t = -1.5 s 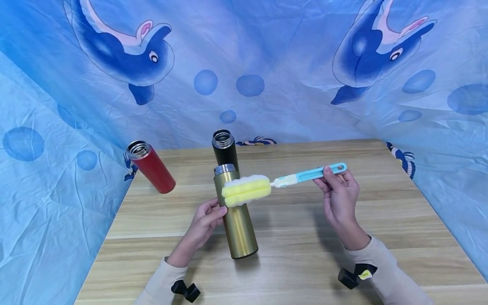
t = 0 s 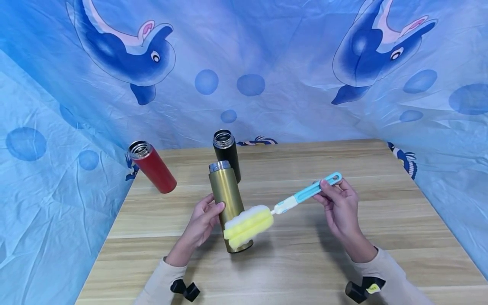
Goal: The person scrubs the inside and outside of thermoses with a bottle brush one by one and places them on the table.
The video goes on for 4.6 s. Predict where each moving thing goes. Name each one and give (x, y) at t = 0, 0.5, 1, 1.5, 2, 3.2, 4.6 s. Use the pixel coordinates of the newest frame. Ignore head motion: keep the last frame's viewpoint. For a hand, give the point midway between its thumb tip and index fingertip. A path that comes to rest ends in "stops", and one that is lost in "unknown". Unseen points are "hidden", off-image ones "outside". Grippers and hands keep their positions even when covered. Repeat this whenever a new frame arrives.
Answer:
gold thermos: (230, 207) (229, 208) (233, 209) (235, 212) (234, 212) (232, 212) (210, 194)
yellow sponge bottle brush with blue handle: (284, 206) (283, 210) (285, 202) (285, 199) (284, 192) (278, 176) (273, 200)
left hand: (219, 200) (219, 200) (224, 203) (223, 204) (223, 203) (223, 206) (201, 194)
right hand: (322, 182) (319, 184) (322, 180) (322, 177) (322, 173) (320, 161) (311, 177)

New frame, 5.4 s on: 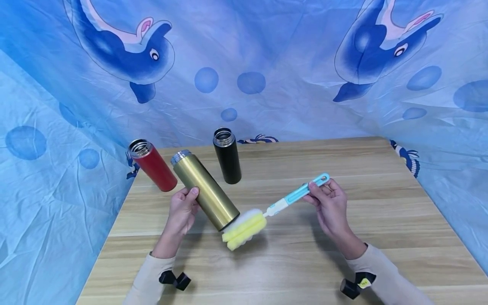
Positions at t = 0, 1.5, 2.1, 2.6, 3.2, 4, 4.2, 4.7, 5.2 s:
gold thermos: (205, 191) (205, 189) (193, 174) (185, 165) stops
yellow sponge bottle brush with blue handle: (276, 208) (283, 201) (297, 192) (312, 185) (322, 181) stops
left hand: (195, 189) (196, 189) (187, 175) (179, 165) (177, 165) (176, 170) (176, 181) (201, 181) (217, 160)
right hand: (310, 184) (316, 181) (333, 176) (349, 169) (360, 166) stops

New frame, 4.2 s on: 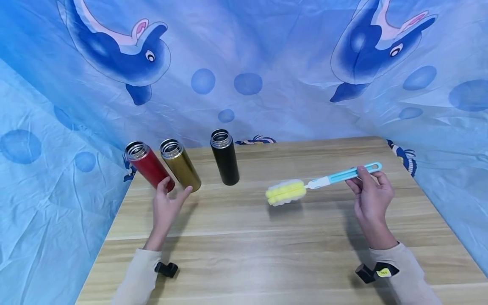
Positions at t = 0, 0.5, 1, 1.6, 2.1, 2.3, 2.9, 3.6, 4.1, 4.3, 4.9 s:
black thermos: (225, 158) (225, 158) (225, 158) (225, 158) (224, 158) (224, 161) (229, 181) (231, 194) (232, 194) (231, 193) (234, 195)
yellow sponge bottle brush with blue handle: (323, 181) (325, 180) (323, 181) (321, 183) (321, 182) (322, 180) (329, 165) (329, 149) (320, 150) (320, 149) (316, 156)
left hand: (173, 183) (198, 183) (215, 162) (223, 158) (223, 159) (223, 162) (226, 182) (229, 196) (231, 197) (230, 195) (233, 199)
right hand: (361, 168) (364, 165) (361, 166) (357, 167) (358, 166) (360, 164) (373, 150) (378, 129) (366, 126) (365, 126) (358, 131)

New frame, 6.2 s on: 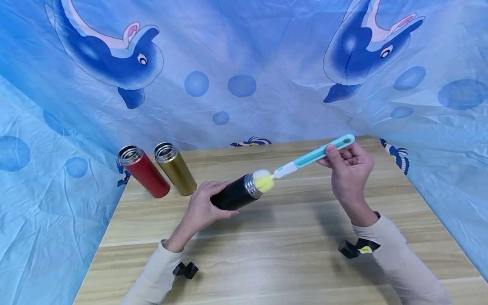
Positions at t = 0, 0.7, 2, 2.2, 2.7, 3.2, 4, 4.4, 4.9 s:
yellow sponge bottle brush with blue handle: (288, 169) (286, 173) (265, 184) (262, 186) (260, 189) (257, 190) (267, 185) (266, 186) (262, 188)
right hand: (327, 145) (323, 151) (296, 163) (291, 166) (282, 174) (279, 177) (300, 166) (299, 167) (287, 172)

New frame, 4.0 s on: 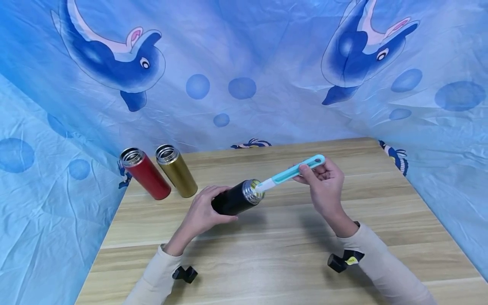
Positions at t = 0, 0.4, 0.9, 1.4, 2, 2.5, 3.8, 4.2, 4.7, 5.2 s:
black thermos: (235, 200) (235, 200) (241, 199) (243, 200) (239, 201) (237, 203) (231, 202) (230, 202) (227, 202) (224, 201)
yellow sponge bottle brush with blue handle: (266, 185) (266, 185) (261, 188) (262, 187) (263, 187) (259, 188) (269, 182) (276, 178) (284, 174) (290, 172)
right hand: (299, 166) (298, 167) (287, 172) (285, 172) (294, 168) (285, 169) (304, 160) (312, 155) (322, 151) (331, 150)

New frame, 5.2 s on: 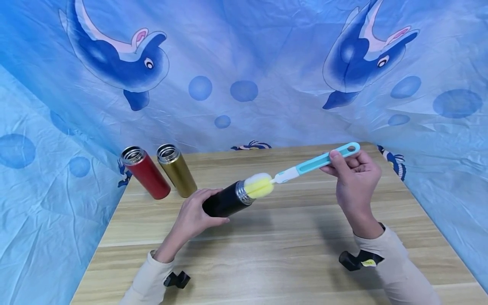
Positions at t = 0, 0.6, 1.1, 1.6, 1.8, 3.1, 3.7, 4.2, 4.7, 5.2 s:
yellow sponge bottle brush with blue handle: (291, 174) (300, 169) (316, 163) (304, 174) (296, 174) (291, 161) (299, 163) (303, 168) (305, 171) (304, 176)
right hand: (331, 153) (346, 149) (364, 149) (349, 155) (339, 156) (331, 149) (337, 152) (341, 155) stops

